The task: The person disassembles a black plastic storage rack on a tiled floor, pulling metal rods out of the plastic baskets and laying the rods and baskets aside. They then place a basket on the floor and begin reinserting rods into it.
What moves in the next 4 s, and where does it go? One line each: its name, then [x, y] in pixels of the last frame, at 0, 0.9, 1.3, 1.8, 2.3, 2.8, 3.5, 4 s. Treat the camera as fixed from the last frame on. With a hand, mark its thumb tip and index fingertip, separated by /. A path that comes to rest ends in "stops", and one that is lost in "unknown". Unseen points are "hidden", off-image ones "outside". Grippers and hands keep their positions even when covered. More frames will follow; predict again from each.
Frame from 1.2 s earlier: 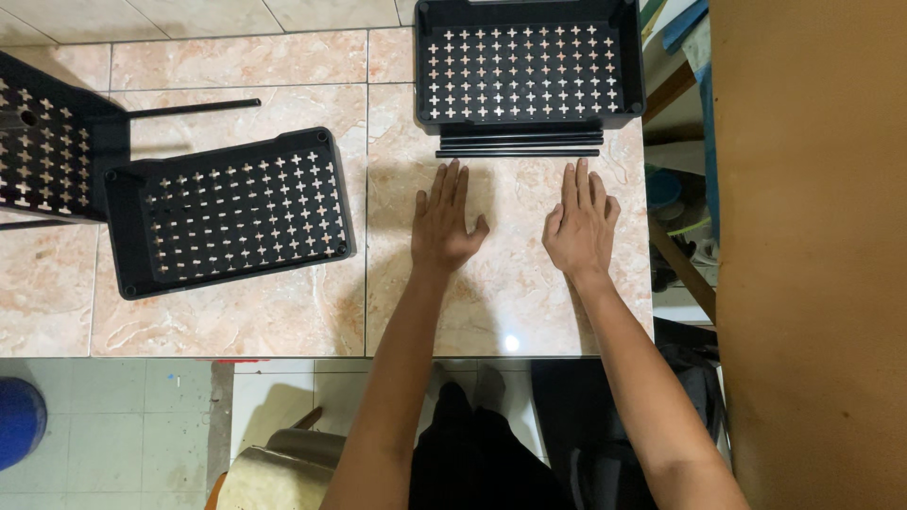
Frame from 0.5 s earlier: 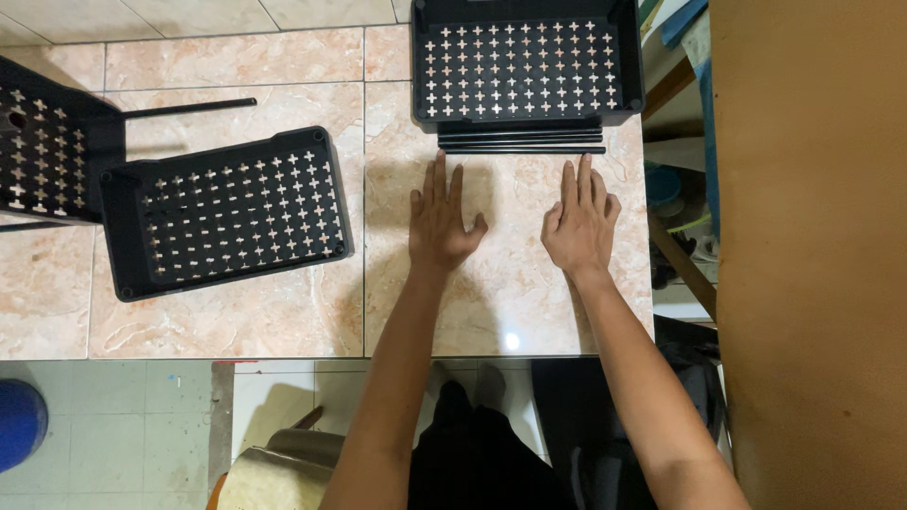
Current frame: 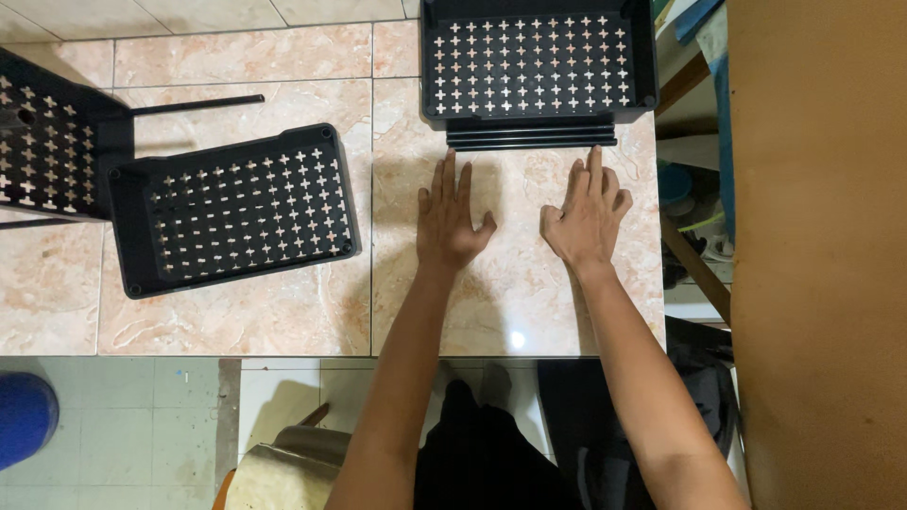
black perforated plastic basket: [234, 210] [234, 210] [234, 210] [234, 210] [234, 210] [234, 210] [238, 204] [261, 207]
left hand: [489, 216]/[465, 162] [479, 210]/[457, 169] [463, 260]/[455, 225] [393, 337]/[410, 325] [280, 397]/[291, 380] [202, 347]/[209, 335] [200, 284]/[185, 257] [216, 294]/[218, 259]
right hand: [553, 214]/[583, 165] [555, 213]/[555, 200] [549, 269]/[544, 251] [541, 332]/[525, 324] [483, 297]/[468, 297] [355, 282]/[334, 267] [276, 273]/[278, 227] [292, 272]/[294, 230]

